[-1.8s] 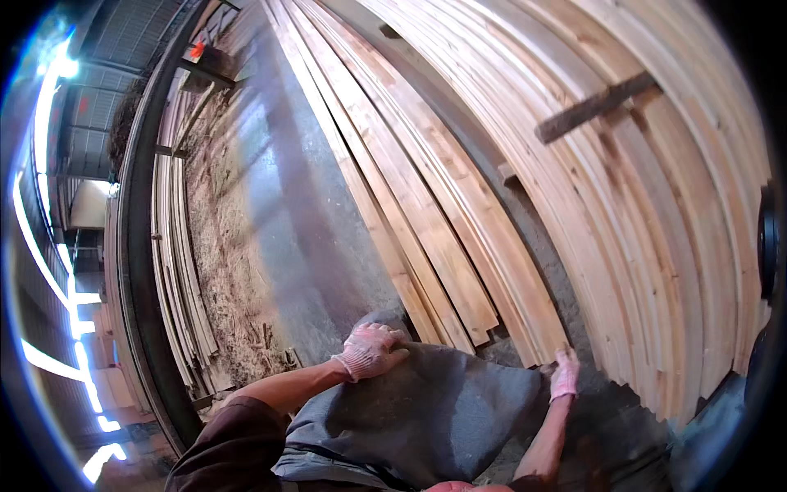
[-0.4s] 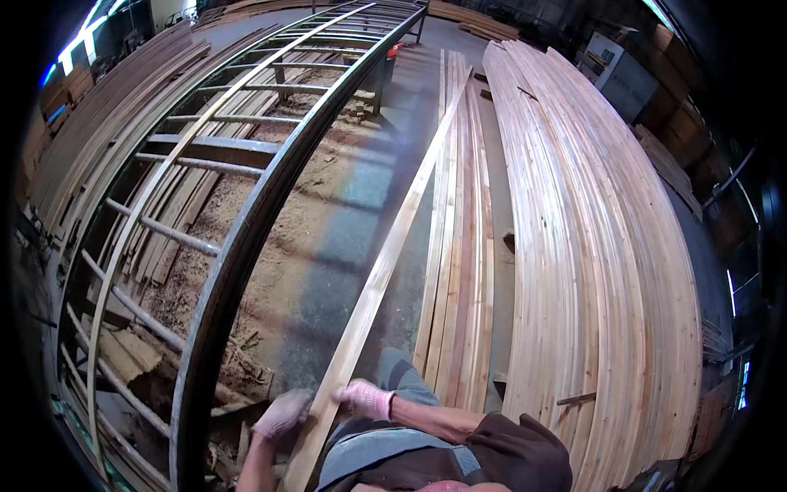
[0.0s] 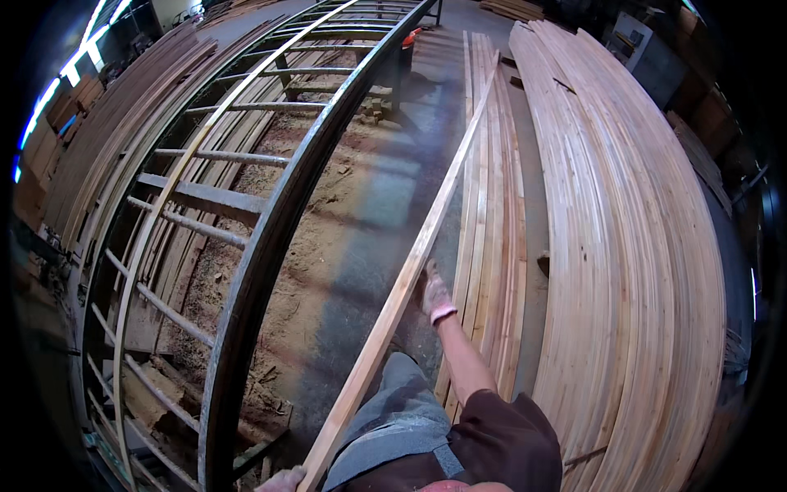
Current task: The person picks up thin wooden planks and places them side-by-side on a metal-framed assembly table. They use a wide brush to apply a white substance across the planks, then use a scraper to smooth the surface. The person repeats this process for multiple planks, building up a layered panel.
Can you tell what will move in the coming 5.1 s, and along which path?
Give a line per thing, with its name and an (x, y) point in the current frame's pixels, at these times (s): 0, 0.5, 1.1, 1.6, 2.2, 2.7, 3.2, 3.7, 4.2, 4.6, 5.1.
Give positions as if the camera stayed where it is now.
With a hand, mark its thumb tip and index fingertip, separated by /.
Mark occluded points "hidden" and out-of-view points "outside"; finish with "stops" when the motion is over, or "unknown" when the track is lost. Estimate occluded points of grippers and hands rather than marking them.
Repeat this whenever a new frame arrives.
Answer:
long thin wooden plank: (412, 268) (428, 211) (429, 192) (339, 166) (256, 182) (264, 171) (200, 309) (200, 321) (200, 248) (230, 192) (253, 174)
left hand: (309, 484)/(300, 471) outside/(313, 486) outside/(326, 490) (292, 488)/(284, 477) outside (206, 461)/(201, 453) (209, 443)/(201, 441) (205, 371)/(182, 356) (206, 387)/(183, 377) (202, 394)/(190, 391) (211, 393)/(197, 387)
right hand: (434, 260)/(411, 266) (398, 272)/(399, 279) (391, 287)/(396, 296) (308, 251)/(315, 260) (228, 282)/(237, 287) (238, 234)/(246, 240) (218, 286)/(201, 264) (225, 276)/(217, 266) (233, 232)/(217, 210) (229, 292)/(234, 271) (236, 283)/(236, 265)

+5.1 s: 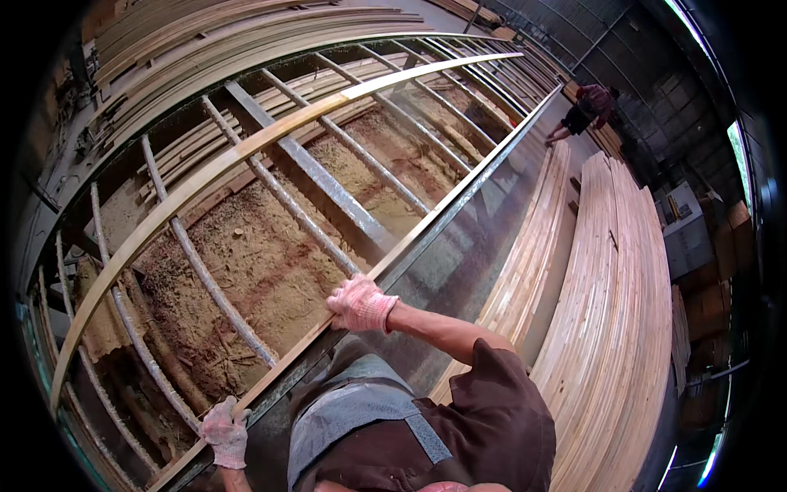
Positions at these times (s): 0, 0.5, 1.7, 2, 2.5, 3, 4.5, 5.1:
long thin wooden plank: (412, 240) (279, 378) hidden hidden hidden hidden hidden hidden
left hand: (248, 413)/(230, 401) (303, 439)/(280, 437) outside outside outside outside unknown
right hand: (338, 327)/(343, 308) (306, 360)/(281, 342) outside outside outside outside outside outside

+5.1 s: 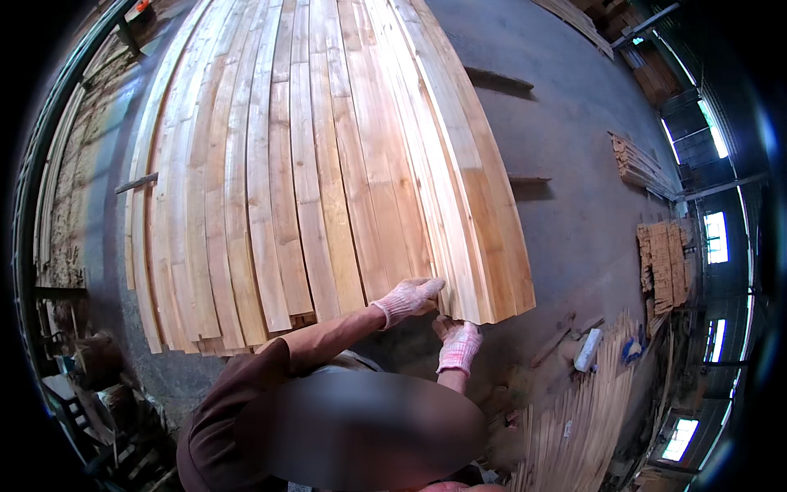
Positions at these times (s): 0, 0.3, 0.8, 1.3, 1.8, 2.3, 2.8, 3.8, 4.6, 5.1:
bundle of thin wooden planks: (433, 111) (440, 131) (436, 107) (432, 96) (433, 55) (422, 59) (439, 55) (480, 39) (178, 77) (55, 184)
left hand: (441, 287)/(438, 292) (440, 274)/(443, 290) (440, 263)/(440, 285) (431, 269)/(423, 289) (423, 213)/(410, 227) (420, 206)/(447, 218) (419, 200)/(454, 207) (451, 179)/(480, 187) (257, 240)/(329, 239) (156, 280)/(222, 275)
right hand: (469, 312)/(459, 308) (475, 319)/(469, 312) (470, 323)/(451, 320) (453, 318)/(428, 313) (437, 263)/(416, 264) (478, 294)/(465, 289) (507, 236)/(522, 198) (574, 220)/(576, 180) (310, 374)/(353, 274) (118, 430)/(114, 363)

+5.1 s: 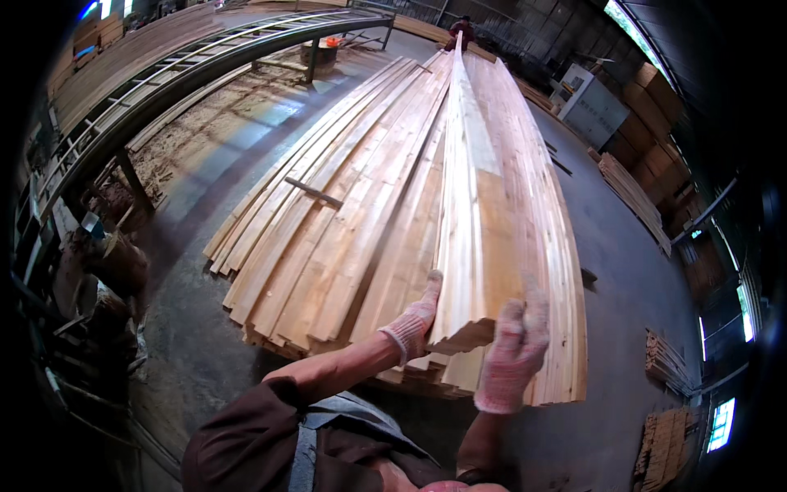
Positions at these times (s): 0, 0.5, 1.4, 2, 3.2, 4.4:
bundle of thin wooden planks: (471, 166) (352, 129) (217, 123) (220, 128) (191, 77) (181, 70)
left hand: (434, 267)/(463, 295) (313, 237)/(344, 265) (176, 204)/(190, 221) (121, 229)/(123, 253) (105, 138)/(104, 143) (110, 137)/(110, 142)
right hand: (510, 299)/(526, 273) (310, 252)/(353, 233) (142, 208)/(166, 192) (185, 162)/(185, 173) (144, 94)/(141, 103) (137, 79)/(138, 73)

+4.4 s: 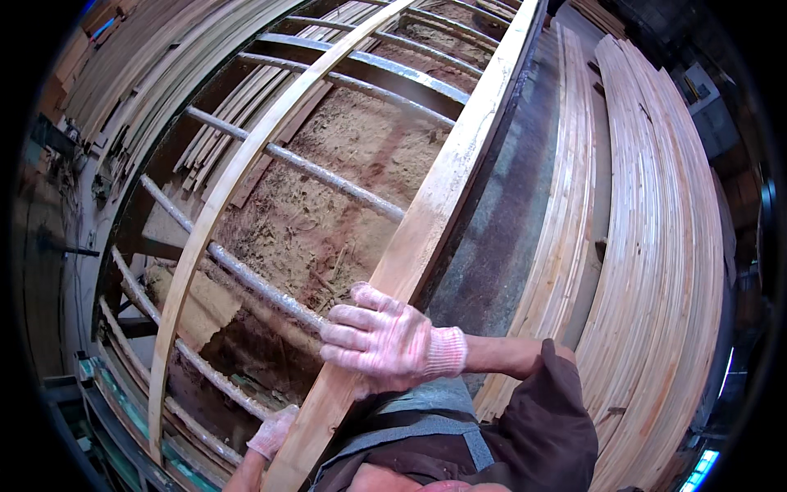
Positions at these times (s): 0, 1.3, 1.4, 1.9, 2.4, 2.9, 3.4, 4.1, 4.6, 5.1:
bundle of thin wooden planks: (443, 191) (311, 334) (317, 325) (323, 315) (423, 190) (428, 193) (323, 326) (323, 331) (325, 323) (331, 305)
left hand: (299, 424)/(300, 421) (350, 368)/(320, 366) (352, 372)/(320, 367) (338, 388)/(300, 373) (339, 402)/(296, 393) (345, 402)/(300, 391) (340, 389)/(293, 375) (339, 396)/(291, 382) (337, 397)/(295, 385) (337, 390)/(288, 382)
right hand: (367, 388)/(334, 344) (293, 266)/(284, 256) (295, 264)/(286, 254) (302, 272)/(298, 257) (293, 297)/(300, 273) (294, 293)/(305, 269) (305, 255)/(303, 252) (321, 248)/(305, 259) (300, 261)/(314, 244) (295, 219)/(301, 222)

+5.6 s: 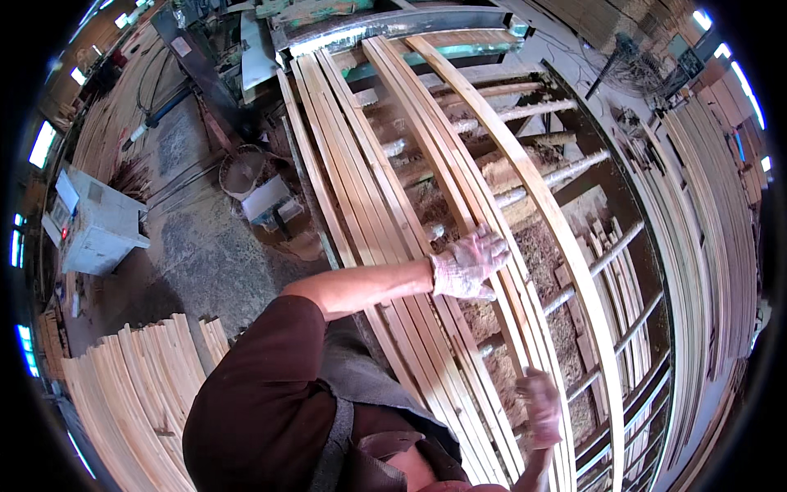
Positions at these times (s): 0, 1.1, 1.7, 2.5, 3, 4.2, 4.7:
bundle of thin wooden planks: (461, 363) (483, 365) (480, 344) (501, 376) (488, 432) (476, 413) (480, 406)
left hand: (491, 298)/(505, 249) (388, 318)/(397, 270) (392, 302)/(422, 261) (416, 321)/(435, 276) (466, 311)/(489, 278) (444, 422)/(480, 409) (441, 422)/(477, 407)
right hand: (530, 374)/(530, 366) (486, 391)/(517, 368) (425, 377)/(459, 347) (558, 367)/(548, 383) (512, 397)/(514, 396) (524, 407)/(519, 409) (514, 406)/(518, 401)

